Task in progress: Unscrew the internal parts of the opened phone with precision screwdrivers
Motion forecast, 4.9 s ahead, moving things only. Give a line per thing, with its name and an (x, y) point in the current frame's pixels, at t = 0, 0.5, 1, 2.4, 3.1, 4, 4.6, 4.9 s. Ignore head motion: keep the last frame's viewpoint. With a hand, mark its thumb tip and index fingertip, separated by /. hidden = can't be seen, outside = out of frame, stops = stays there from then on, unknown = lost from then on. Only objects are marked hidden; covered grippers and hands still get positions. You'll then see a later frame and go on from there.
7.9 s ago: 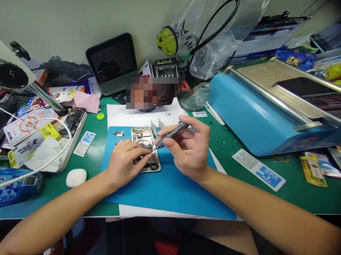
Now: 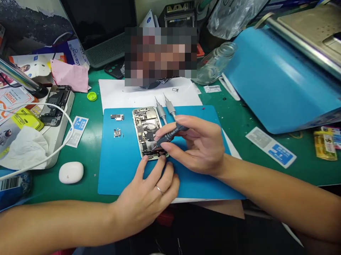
dark blue-gray precision screwdriver: (168, 137) (162, 142) (161, 141) (161, 148) stops
right hand: (163, 146)/(178, 119) (161, 149)/(169, 128) (159, 149)/(165, 129) (162, 153)/(157, 149) (164, 150)/(157, 146) (168, 150)/(158, 147) (166, 149)/(157, 147) (166, 151)/(156, 149)

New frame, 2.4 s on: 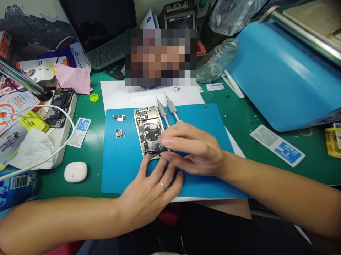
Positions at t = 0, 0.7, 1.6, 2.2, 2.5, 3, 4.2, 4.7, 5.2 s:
right hand: (163, 152)/(157, 148) (165, 149)/(158, 146) (169, 149)/(159, 146) (167, 148)/(157, 146) (167, 150)/(156, 148) (167, 147)/(159, 142) (160, 152)/(159, 136) (160, 152)/(163, 137) (162, 151)/(168, 133)

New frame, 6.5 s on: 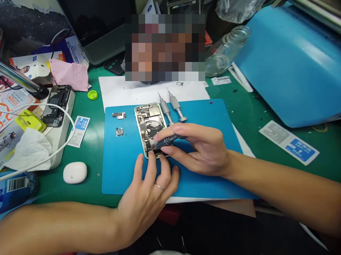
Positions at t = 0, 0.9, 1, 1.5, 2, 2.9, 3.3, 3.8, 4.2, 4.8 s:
dark blue-gray precision screwdriver: (166, 141) (168, 138) (169, 135) (174, 128) (178, 119) (181, 111) (178, 114) (177, 114) stops
left hand: (167, 190)/(177, 167) (168, 191)/(177, 165) (168, 191)/(176, 166) (167, 190)/(177, 166) (195, 213)/(191, 180) (162, 146)/(157, 137) (161, 144)/(156, 138) (158, 141)/(155, 140) (159, 141)/(156, 140) (158, 143)/(150, 150)
right hand: (164, 150)/(173, 129) (165, 147)/(177, 124) (167, 143)/(181, 119) (168, 138)/(182, 115) (170, 129)/(184, 99) (179, 114)/(193, 83) (176, 116)/(190, 87) (175, 117)/(188, 89) (174, 118)/(187, 88) (174, 123)/(187, 94)

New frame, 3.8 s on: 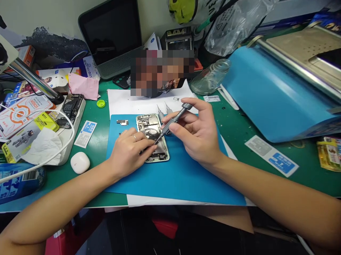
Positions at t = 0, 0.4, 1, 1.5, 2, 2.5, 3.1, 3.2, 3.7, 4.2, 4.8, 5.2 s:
left hand: (157, 146)/(154, 145) (157, 145)/(154, 145) (156, 147)/(149, 153) (156, 147)/(149, 153) (156, 146)/(149, 151) (156, 146)/(150, 150) (157, 146)/(153, 147) (157, 145)/(153, 147) stops
right hand: (170, 125)/(181, 104) (169, 126)/(180, 104) (168, 130)/(179, 108) stops

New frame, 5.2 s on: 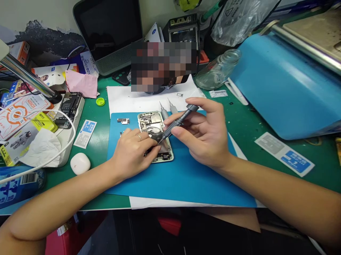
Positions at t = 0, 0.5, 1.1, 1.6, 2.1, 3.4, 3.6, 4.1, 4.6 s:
dark blue-gray precision screwdriver: (177, 123) (178, 123) (176, 123) (175, 123) (180, 126) (153, 147) (150, 150) (148, 150) (148, 151)
left hand: (160, 146)/(154, 149) (160, 146)/(154, 148) (159, 145)/(154, 148) (161, 146)/(155, 146) (193, 212)/(172, 201) (185, 200)/(163, 190) stops
right hand: (171, 131)/(184, 105) (172, 131)/(184, 106) (169, 132)/(182, 106) (170, 132)/(181, 104) (172, 136)/(202, 106) (156, 153)/(156, 137) (158, 157)/(152, 143) (155, 154)/(144, 149) (157, 162)/(146, 155)

